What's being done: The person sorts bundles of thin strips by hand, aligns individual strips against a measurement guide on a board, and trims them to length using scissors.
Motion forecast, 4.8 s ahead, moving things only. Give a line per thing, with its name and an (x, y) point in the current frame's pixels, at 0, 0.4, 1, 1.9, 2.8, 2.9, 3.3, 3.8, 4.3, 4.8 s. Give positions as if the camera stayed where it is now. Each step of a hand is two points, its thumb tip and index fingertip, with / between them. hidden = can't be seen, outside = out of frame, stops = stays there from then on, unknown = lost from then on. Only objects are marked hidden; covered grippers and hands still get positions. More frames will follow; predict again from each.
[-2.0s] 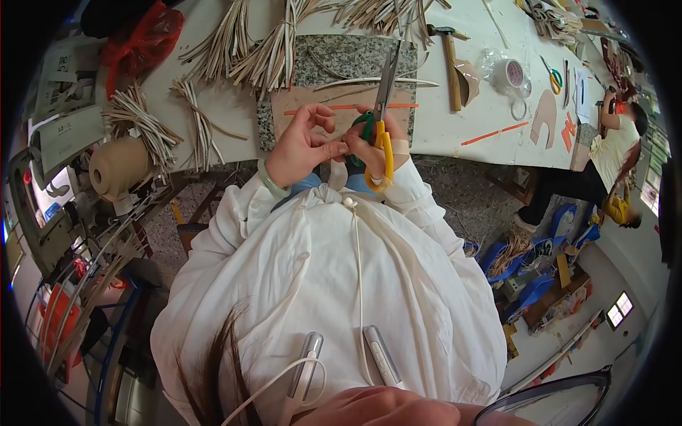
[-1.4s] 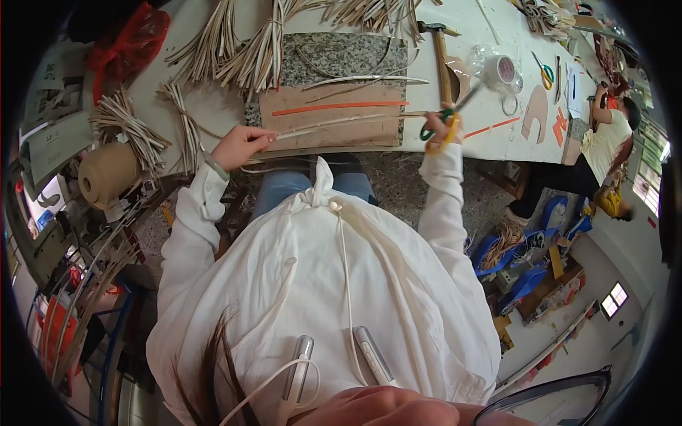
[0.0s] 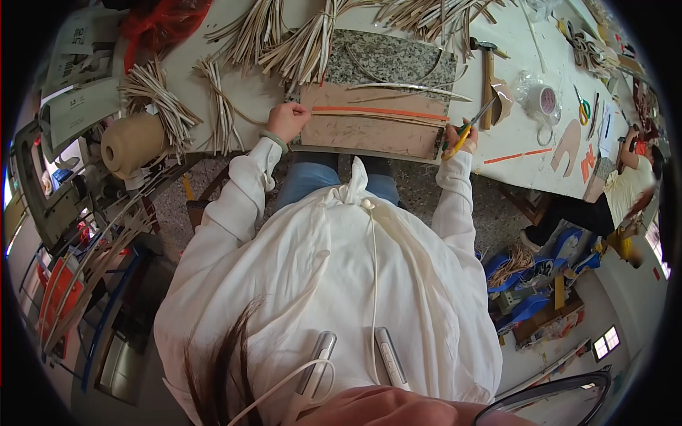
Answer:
yellow and green handled scissors: (469, 125) (521, 144) (391, 137) (438, 154) (469, 121) (470, 120) (470, 120) (501, 133) (399, 145) (395, 138)
long pale thin strips: (362, 115) (387, 99) (403, 101) (389, 162) (368, 117) (368, 117) (365, 115) (382, 109) (410, 93) (358, 115)
left hand: (307, 116)/(303, 116) (340, 114)/(342, 115) (368, 114)/(370, 114) (390, 161)/(388, 142) (306, 120)/(305, 117) (306, 120)/(305, 117) (307, 116)/(305, 113) (323, 118)/(323, 117) (369, 107)/(374, 105) (369, 112)/(373, 114)
right hand: (449, 126)/(463, 121) (501, 138)/(513, 138) (387, 142)/(380, 150) (407, 169)/(422, 135) (450, 125)/(462, 117) (450, 125)/(463, 116) (449, 123)/(461, 116) (479, 123)/(491, 123) (397, 154)/(392, 150) (387, 140)/(387, 153)

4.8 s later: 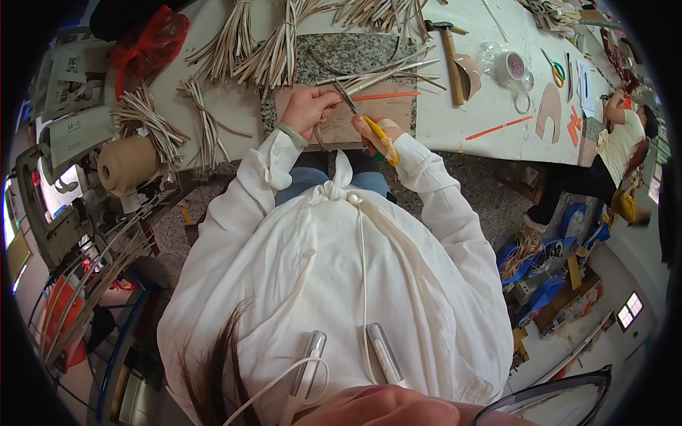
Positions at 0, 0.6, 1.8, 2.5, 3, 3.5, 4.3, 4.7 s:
yellow and green handled scissors: (362, 118) (380, 108) (441, 90) (442, 90) (396, 129) (364, 120) (384, 116) (474, 96)
long pale thin strips: (325, 104) (334, 130) (340, 107) (342, 105) (364, 76) (331, 101) (351, 129) (354, 112)
left hand: (335, 100)/(339, 101) (336, 127)/(330, 106) (286, 120)/(287, 120) (287, 116)/(286, 115) (332, 97)/(335, 95) (342, 101)/(339, 92) (354, 131)/(355, 119) (298, 129)/(305, 133)
right hand: (353, 119)/(359, 136) (352, 129)/(355, 99) (422, 99)/(432, 90) (424, 98)/(434, 90) (395, 126)/(390, 130) (358, 124)/(360, 140) (367, 136)/(372, 106) (448, 103)/(460, 91)

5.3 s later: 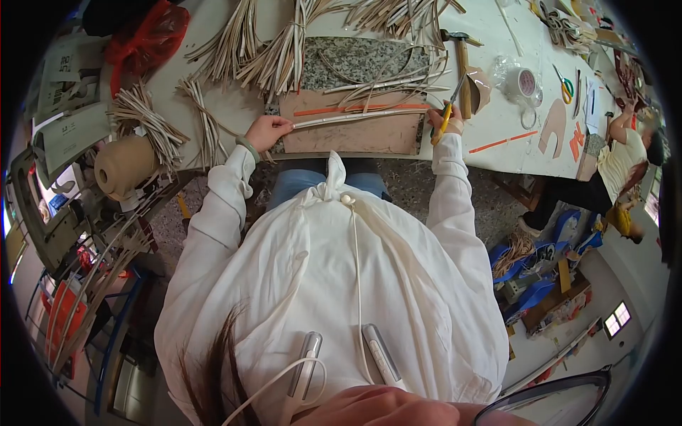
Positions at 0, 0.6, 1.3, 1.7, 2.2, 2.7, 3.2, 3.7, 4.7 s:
yellow and green handled scissors: (451, 103) (450, 104) (504, 113) (380, 145) (372, 135) (389, 125) (431, 133) (408, 131) (451, 166)
long pale thin strips: (346, 117) (346, 113) (372, 101) (380, 92) (340, 116) (359, 141) (369, 151) (353, 139) (390, 185)
left hand: (290, 129)/(288, 130) (287, 123)/(285, 123) (310, 118)/(311, 119) (344, 112)/(347, 111) (346, 115)/(347, 114) (358, 142)/(347, 124) (344, 165)/(350, 160) (328, 147)/(336, 143) (360, 191)/(366, 185)
right hand: (432, 111)/(443, 103) (432, 112)/(442, 103) (480, 106)/(496, 106) (374, 148)/(373, 159) (365, 136)/(367, 148) (373, 139)/(374, 122) (409, 150)/(415, 122) (385, 143)/(388, 121) (425, 180)/(434, 151)

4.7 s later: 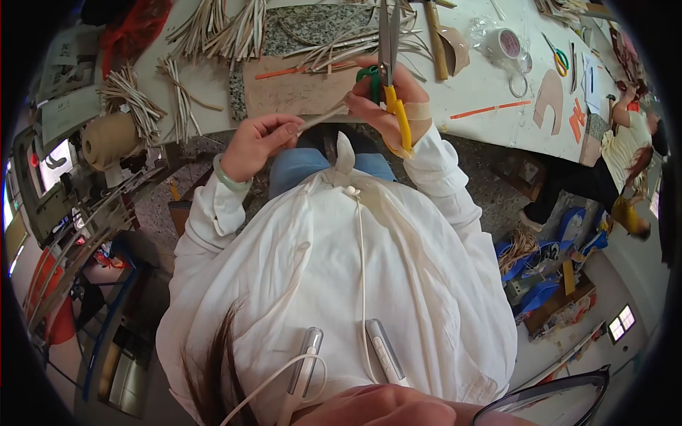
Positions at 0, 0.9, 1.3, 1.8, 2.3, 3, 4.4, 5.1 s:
yellow and green handled scissors: (388, 85) (437, 71) (416, 63) (413, 65) (413, 60) (483, 64) (336, 88) (401, 102)
long pale thin strips: (322, 117) (331, 91) (323, 79) (317, 75) (314, 74) (335, 46) (321, 115) (291, 177)
left hand: (294, 130)/(304, 126) (262, 115)/(266, 114) (257, 93)/(256, 92) (254, 87)/(254, 85) (250, 87)/(249, 86) (294, 74)/(298, 72) (319, 116)/(308, 100) (231, 214)/(233, 191)
right hand: (359, 105)/(361, 67) (416, 80)/(423, 67) (399, 73)/(409, 63) (398, 72)/(410, 64) (397, 70)/(408, 62) (463, 65)/(468, 56) (328, 112)/(327, 85) (386, 133)/(376, 99)

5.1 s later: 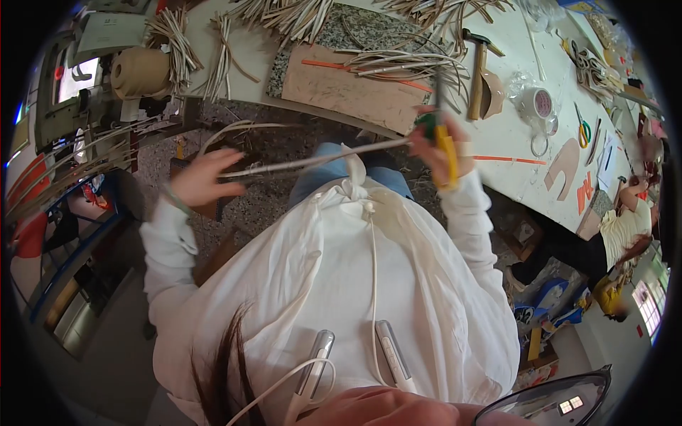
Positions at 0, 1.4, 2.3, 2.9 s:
yellow and green handled scissors: (439, 122) (457, 96) (453, 93) (474, 93)
long pale thin strips: (314, 161) (354, 80) (355, 77) (386, 51)
left hand: (240, 179)/(249, 157) (289, 71)/(287, 73) (295, 66)/(291, 67) (333, 60)/(335, 66)
right hand: (417, 147)/(417, 112) (442, 103)/(456, 98) (439, 103)/(453, 98) (455, 104)/(465, 103)

